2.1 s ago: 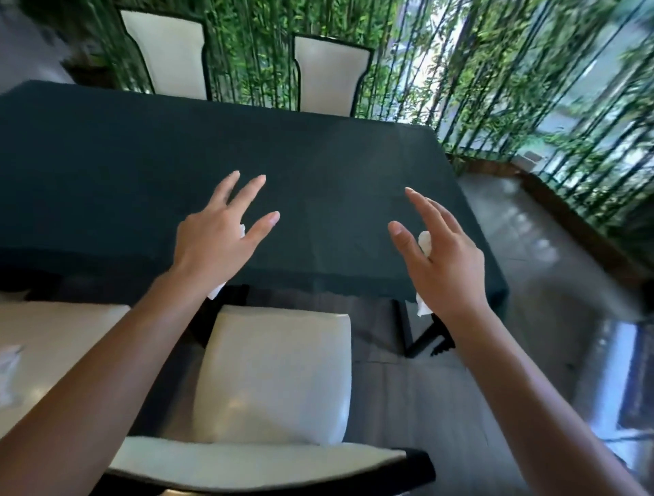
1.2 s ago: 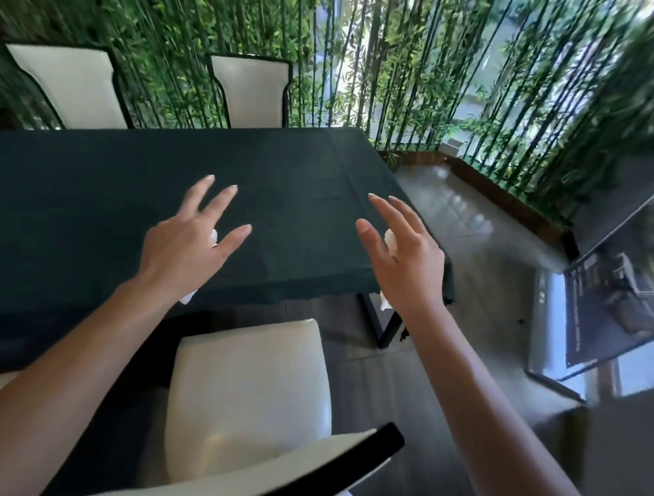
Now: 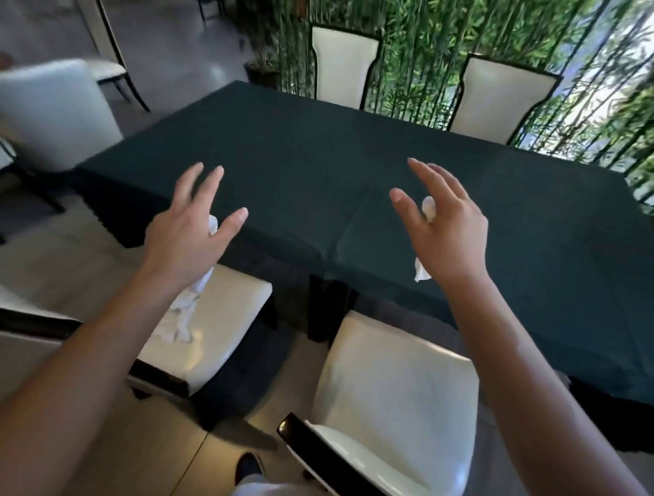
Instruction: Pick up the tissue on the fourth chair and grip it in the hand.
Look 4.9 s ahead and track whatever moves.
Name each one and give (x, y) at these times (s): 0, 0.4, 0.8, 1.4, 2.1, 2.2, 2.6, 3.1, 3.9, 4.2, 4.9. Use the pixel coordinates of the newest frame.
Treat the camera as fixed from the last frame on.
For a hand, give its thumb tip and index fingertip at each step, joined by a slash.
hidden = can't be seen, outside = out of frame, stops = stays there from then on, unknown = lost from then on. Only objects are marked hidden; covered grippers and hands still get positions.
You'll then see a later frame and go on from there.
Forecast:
crumpled white tissue: (207, 268) (125, 235) (16, 246) (19, 238) (111, 279) hidden hidden hidden hidden hidden (54, 251)
crumpled white tissue: (426, 231) (316, 193) (185, 172) (141, 162) (175, 214) (182, 231) hidden hidden hidden (166, 258) (130, 200)
white tissue scrap: (172, 327) (172, 327) (172, 327) (172, 327) (172, 327) (172, 327) (172, 327) (172, 327) (145, 321) (138, 292) (59, 230)
white tissue scrap: (185, 302) (185, 302) (185, 302) (185, 302) (185, 302) (185, 302) (185, 302) (185, 302) (183, 296) (186, 266) (136, 214)
left hand: (240, 210)/(215, 169) (152, 178)/(135, 144) (41, 184)/(20, 153) (34, 185)/(5, 160) (108, 238)/(86, 232) (118, 252)/(97, 249) (151, 294)/(132, 295) (165, 321)/(148, 323) (143, 323)/(146, 318) (126, 276)/(136, 292) (47, 229)/(66, 215)
right hand: (400, 188)/(414, 158) (288, 154)/(304, 129) (149, 140)/(164, 117) (107, 147)/(107, 127) (134, 202)/(131, 186) (145, 223)/(144, 208) (164, 271)/(161, 258) (175, 320)/(168, 306) (185, 292)/(179, 296) (150, 262)/(163, 266) (123, 202)/(111, 202)

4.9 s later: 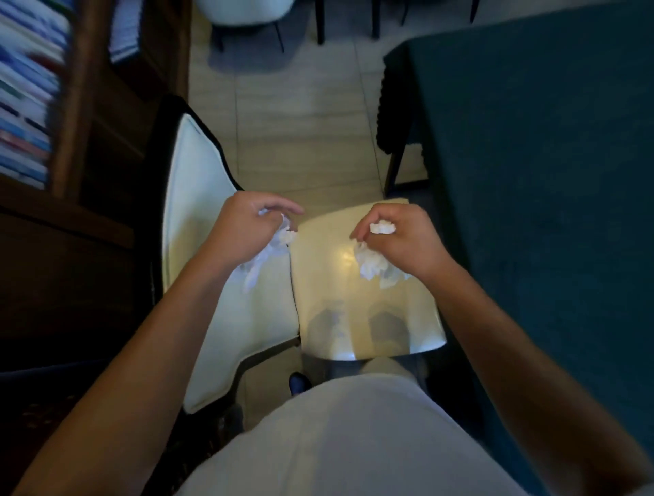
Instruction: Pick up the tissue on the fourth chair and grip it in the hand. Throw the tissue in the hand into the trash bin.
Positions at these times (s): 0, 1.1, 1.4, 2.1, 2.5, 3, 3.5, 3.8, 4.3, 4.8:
crumpled white tissue: (255, 262) (48, 127) outside (54, 140) (98, 151) (38, 69) (66, 71) (92, 55) outside outside
crumpled white tissue: (381, 245) (275, 203) (130, 249) (171, 394) (165, 429) outside (35, 297) (109, 265) (109, 102) outside
left hand: (273, 219)/(302, 212) (46, 62)/outside outside (67, 106)/outside (109, 132)/(125, 13) (36, 56)/outside (68, 61)/outside (89, 35)/(133, 12) outside outside
right hand: (372, 237)/(357, 237) (187, 137)/outside (58, 175)/outside (111, 303)/(197, 205) (114, 335)/(222, 275) outside (28, 220)/(28, 193) (106, 197)/(141, 170) (115, 44)/(152, 19) outside

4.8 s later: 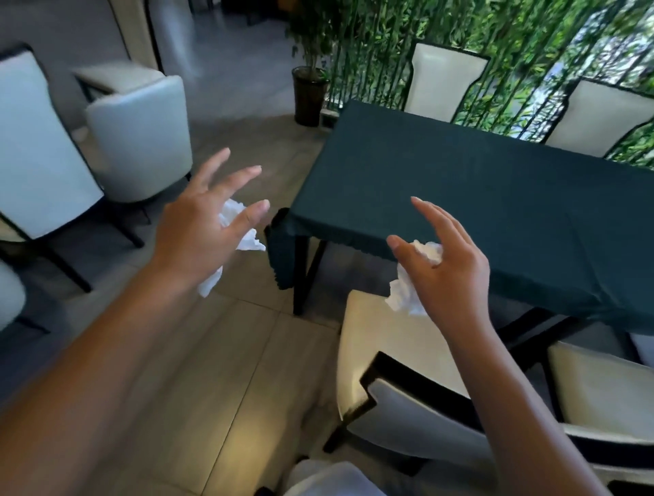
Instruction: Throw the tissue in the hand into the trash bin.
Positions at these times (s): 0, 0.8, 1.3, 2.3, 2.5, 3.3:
crumpled white tissue: (235, 230) (209, 134) (190, 87) (243, 51) (254, 50) (317, 78)
crumpled white tissue: (416, 272) (306, 178) (259, 124) (276, 75) (272, 69) (312, 91)
left hand: (264, 202)/(256, 170) (228, 121)/(225, 107) (206, 82)/(210, 72) (258, 48)/(264, 41) (270, 47)/(278, 44) (329, 85)/(340, 81)
right hand: (395, 238)/(417, 199) (288, 156)/(302, 135) (245, 103)/(264, 92) (275, 59)/(292, 54) (273, 58)/(289, 54) (323, 85)/(336, 88)

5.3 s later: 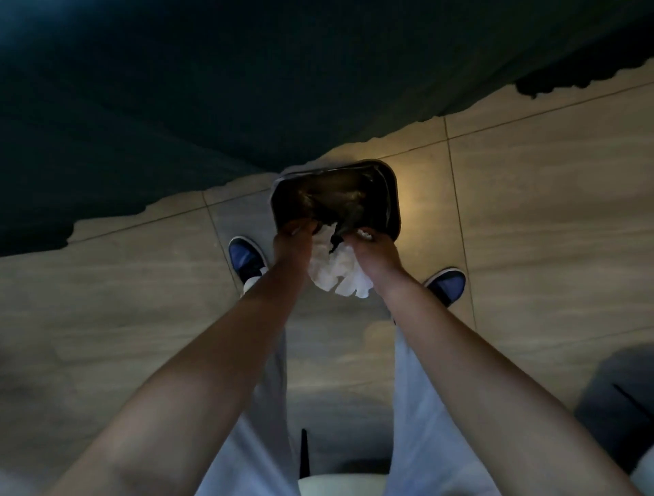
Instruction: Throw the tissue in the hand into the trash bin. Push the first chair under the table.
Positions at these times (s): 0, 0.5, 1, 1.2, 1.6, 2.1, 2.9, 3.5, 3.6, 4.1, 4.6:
crumpled white tissue: (323, 261) (323, 229) (323, 201) (319, 200) (319, 200) (319, 200) (319, 200) (319, 200) (319, 200) hidden hidden
crumpled white tissue: (352, 268) (342, 222) (343, 199) (332, 194) (332, 194) (332, 194) (332, 194) (332, 194) (332, 194) hidden hidden
right hand: (342, 232)/(344, 233) (341, 194)/(344, 192) (338, 195)/(359, 186) (347, 194)/(367, 184) (365, 195)/(377, 185) (380, 241)/(374, 223) unknown

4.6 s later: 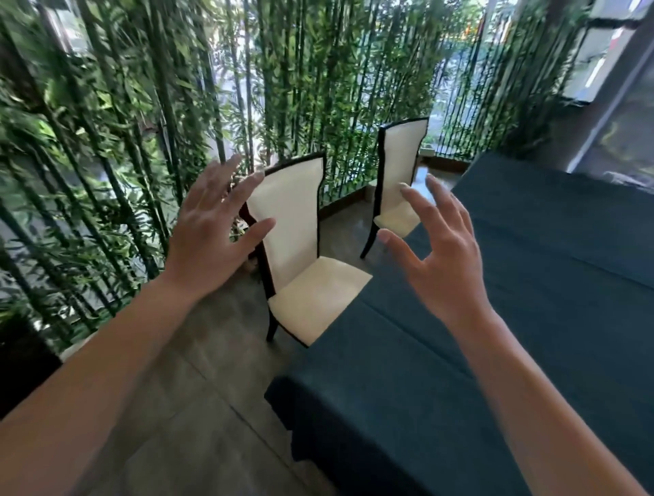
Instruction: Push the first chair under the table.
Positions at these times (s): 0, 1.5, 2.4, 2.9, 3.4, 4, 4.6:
left hand: (269, 216)/(256, 172) (221, 111)/(224, 93) (275, 104)/(289, 93) (299, 115)/(314, 105) (293, 125)/(307, 119) (287, 154)/(300, 159) (286, 159)/(306, 159)
right hand: (383, 230)/(402, 186) (259, 107)/(268, 96) (292, 104)/(306, 94) (297, 120)/(311, 112) (268, 125)/(277, 120) (264, 156)/(274, 159) (271, 167)/(274, 180)

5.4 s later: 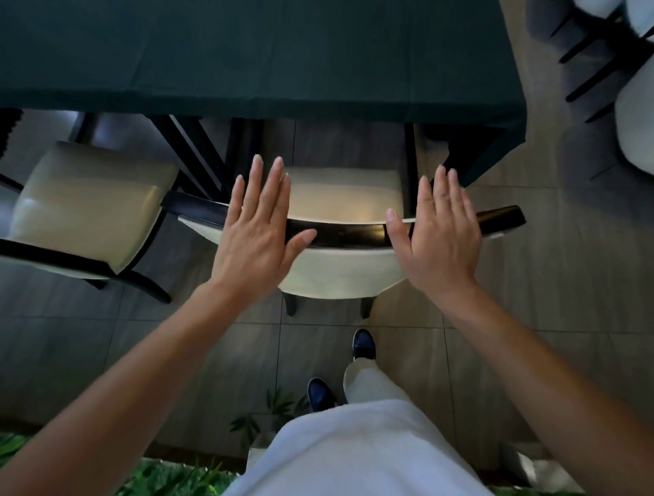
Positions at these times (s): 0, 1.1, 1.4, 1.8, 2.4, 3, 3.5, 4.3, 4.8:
left hand: (312, 227)/(281, 172) (344, 178)/(299, 136) (296, 146)/(254, 114) (322, 115)/(282, 82) (343, 87)/(308, 53) (329, 36)/outside (336, 44)/outside (295, 52)/(286, 14) (317, 46)/(306, 16)
right hand: (393, 208)/(430, 175) (416, 166)/(454, 136) (370, 152)/(409, 124) (398, 114)/(442, 80) (434, 78)/(464, 34) (424, 29)/outside (437, 44)/(449, 21) (386, 64)/(401, 43) (402, 55)/(407, 45)

